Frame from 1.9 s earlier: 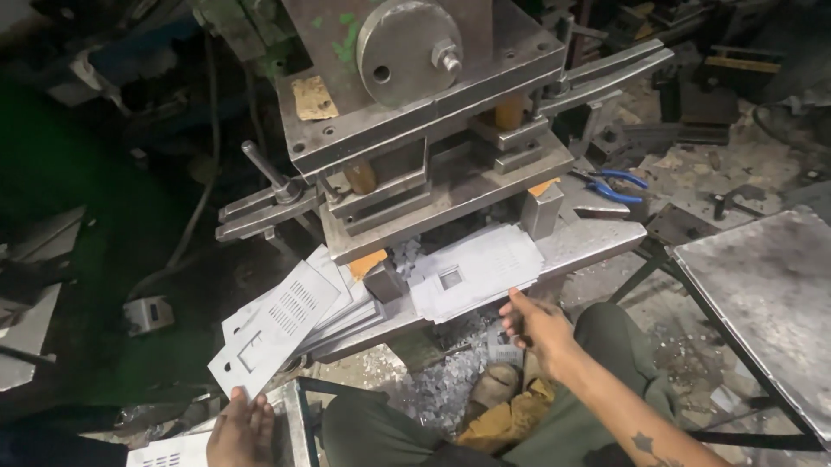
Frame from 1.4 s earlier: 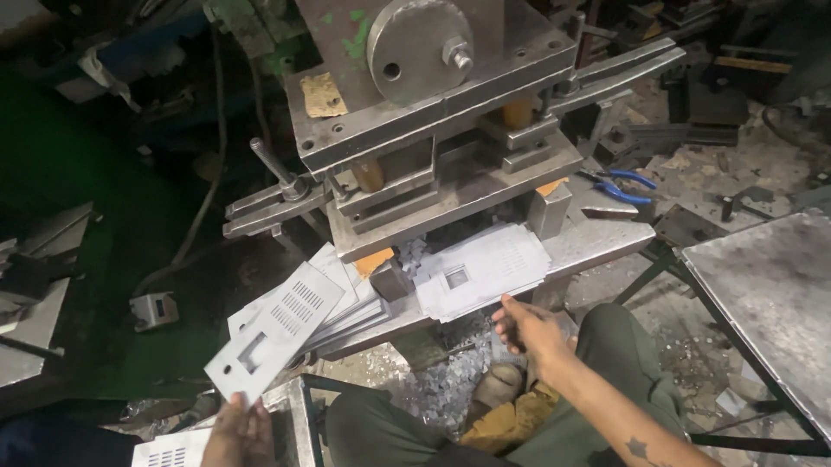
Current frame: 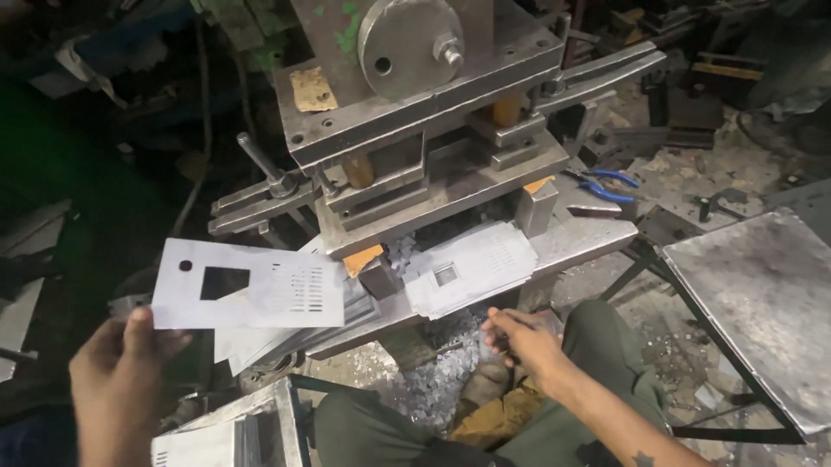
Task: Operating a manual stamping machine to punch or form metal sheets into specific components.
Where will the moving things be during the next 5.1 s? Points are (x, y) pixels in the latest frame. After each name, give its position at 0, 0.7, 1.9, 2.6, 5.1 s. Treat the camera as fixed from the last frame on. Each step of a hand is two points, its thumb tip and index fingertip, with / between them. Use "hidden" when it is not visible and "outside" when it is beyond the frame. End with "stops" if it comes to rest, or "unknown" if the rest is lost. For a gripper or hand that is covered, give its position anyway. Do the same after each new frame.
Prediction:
slotted metal plate with square cutout: (249, 285) (453, 229) hidden hidden (473, 268)
left hand: (143, 309)/(146, 320) (354, 260)/(367, 258) (227, 360)/(229, 377) (229, 372)/(236, 377) unknown
right hand: (495, 316)/(484, 330) (460, 293)/(450, 279) (446, 171)/(435, 170) (446, 169)/(434, 167) unknown

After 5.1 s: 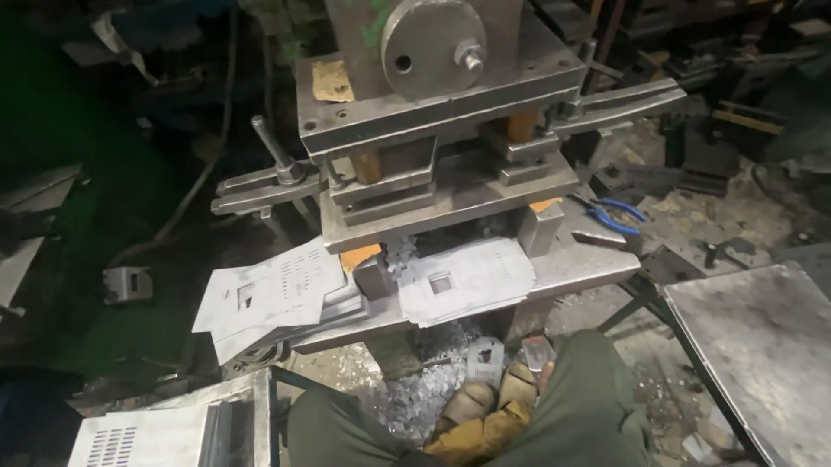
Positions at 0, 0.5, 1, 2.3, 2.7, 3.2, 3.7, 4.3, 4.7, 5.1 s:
slotted metal plate with square cutout: (264, 293) (264, 293) (264, 293) (266, 300) (230, 271) (329, 275) (445, 235) (470, 166) hidden hidden

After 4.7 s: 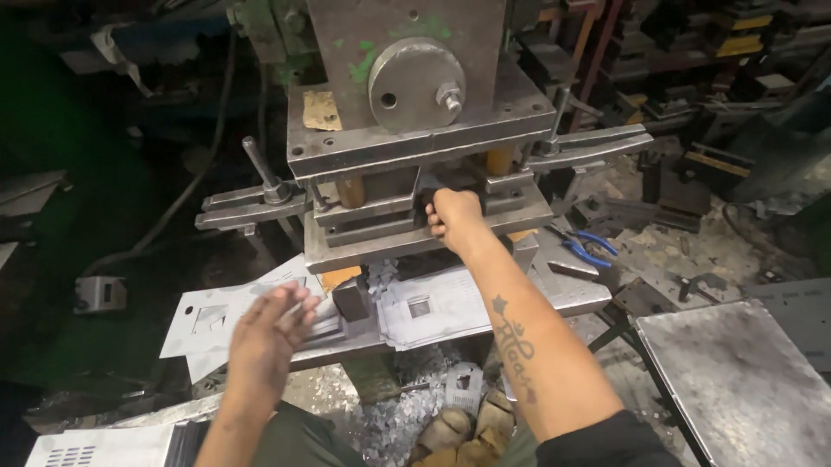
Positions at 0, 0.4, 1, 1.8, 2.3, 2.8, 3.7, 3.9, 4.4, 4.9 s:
slotted metal plate with square cutout: (226, 319) (226, 319) (223, 322) (434, 233) (436, 190) (438, 213) hidden hidden (422, 203) (438, 304)
slotted metal plate with square cutout: hidden hidden hidden (252, 310) (252, 310) (252, 310) (252, 309) (244, 314) (219, 326) (392, 264)
left hand: (279, 290)/(295, 284) (179, 316)/(142, 337) (136, 374)/(155, 377) (353, 264)/(364, 261) (324, 302)/(342, 289) (244, 357)/(262, 349) (183, 366)/(194, 368) (171, 378)/(185, 376) (155, 398)/(164, 391) (305, 296)/(321, 287)
right hand: (442, 205)/(432, 201) (442, 205)/(432, 204) (442, 196)/(431, 191) (452, 288)/(441, 279) (436, 202)/(422, 207) (448, 217)/(444, 214) (444, 203)/(433, 198) (445, 204)/(434, 197) (445, 205)/(438, 207) (462, 317)/(454, 326)

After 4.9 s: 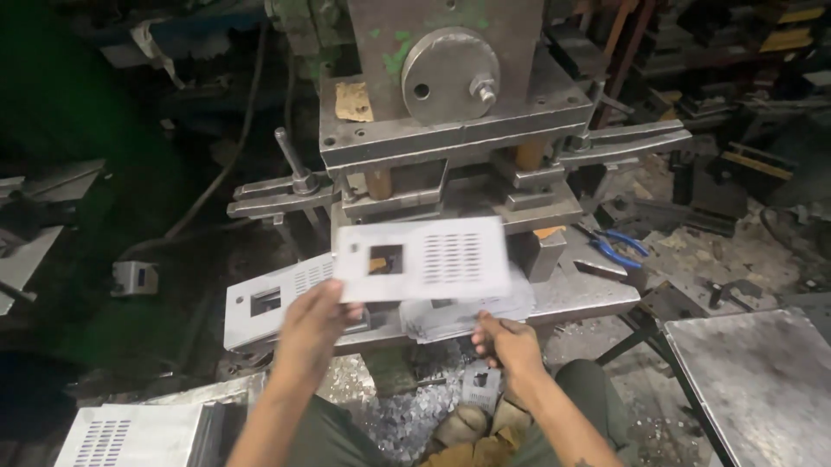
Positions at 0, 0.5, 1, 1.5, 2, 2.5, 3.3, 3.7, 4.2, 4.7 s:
slotted metal plate with square cutout: (421, 259) (471, 192) hidden hidden hidden (472, 249) (469, 301) stops
slotted metal plate with square cutout: (286, 297) (286, 297) (286, 297) (286, 297) (286, 297) (286, 297) (286, 297) (236, 309) (426, 264) hidden
left hand: (333, 288)/(348, 279) (390, 242)/(397, 239) (217, 308)/(211, 299) (215, 344)/(232, 357) (215, 330)/(224, 337) (224, 368)/(234, 371) (216, 328)/(219, 332) (158, 357)/(155, 352) (334, 301)/(334, 288) (396, 277)/(414, 275)
right hand: (486, 314)/(478, 322) (460, 208)/(452, 209) (481, 199)/(466, 190) (478, 200)/(462, 194) (474, 196)/(459, 190) (496, 280)/(489, 277) (477, 324)/(469, 343) (478, 331)/(470, 349) (441, 327)/(434, 303) (464, 199)/(456, 188)

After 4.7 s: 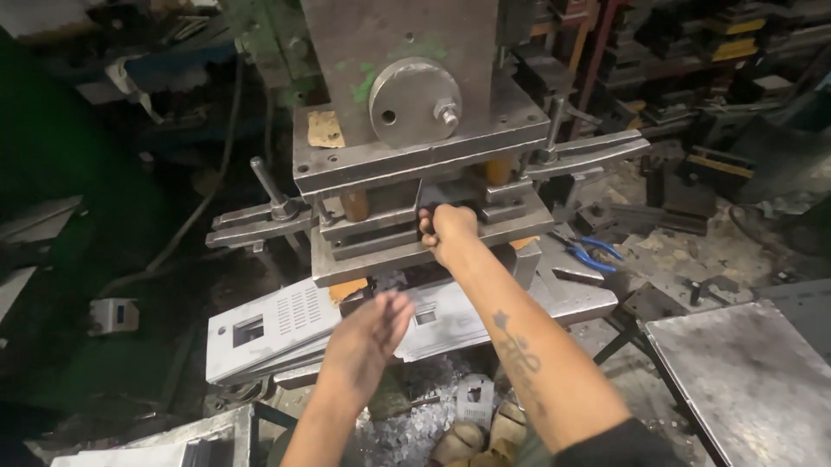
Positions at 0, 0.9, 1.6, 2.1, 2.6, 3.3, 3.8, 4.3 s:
slotted metal plate with square cutout: hidden hidden (430, 257) (446, 302) (446, 311) stops
slotted metal plate with square cutout: (273, 324) (273, 324) (273, 324) (233, 321) (247, 309) (219, 332) (347, 294) (455, 208)
left hand: (376, 298)/(395, 294) (209, 354)/(218, 381) (193, 361)/(201, 373) (147, 341)/(156, 354) (180, 368)/(188, 371) (157, 399)/(143, 375) (258, 324)/(273, 316) (353, 290)/(384, 291)
right hand: (440, 218)/(432, 209) (443, 218)/(432, 209) (464, 271)/(453, 271) (471, 327)/(462, 327) (461, 320)/(452, 343) (459, 324)/(450, 345) (438, 336)/(428, 328) (441, 214)/(432, 214)

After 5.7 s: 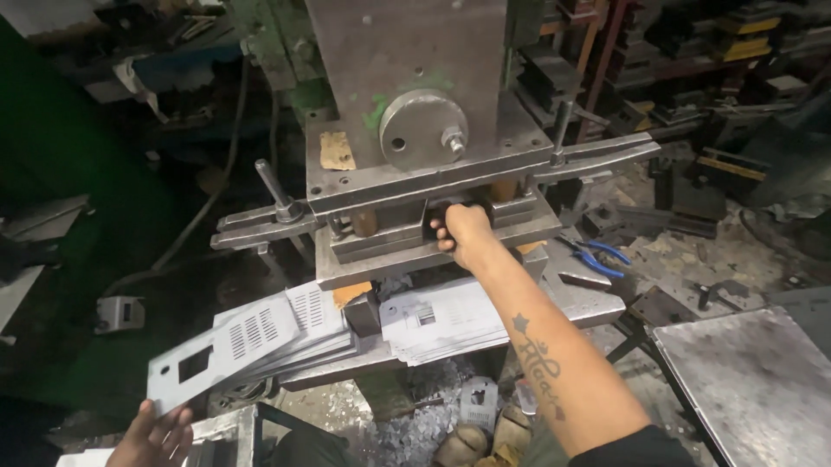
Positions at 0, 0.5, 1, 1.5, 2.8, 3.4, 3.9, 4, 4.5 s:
slotted metal plate with square cutout: hidden (434, 260) (445, 321) (445, 321) (445, 321) (445, 321) hidden hidden hidden
slotted metal plate with square cutout: (223, 352) (207, 348) (416, 274) hidden hidden (446, 264) (449, 313) stops
slotted metal plate with square cutout: hidden hidden (270, 331) (270, 331) (270, 331) (270, 331) (229, 337) (306, 315) (445, 219)
left hand: (148, 397)/(163, 401) (137, 414)/(147, 407) (332, 320)/(341, 310) (348, 309)/(368, 302) (210, 384)/(213, 387) (189, 383)/(191, 401) (132, 386)/(153, 382) (213, 369)/(229, 361) (360, 274)/(396, 276)
right hand: (451, 219)/(439, 214) (455, 288)/(448, 294) (461, 333)/(454, 343) (435, 225)/(420, 220) (450, 220)/(437, 211) (474, 289)/(467, 297) (472, 335)/(458, 356) (458, 340)/(444, 353) (440, 231)/(431, 234)

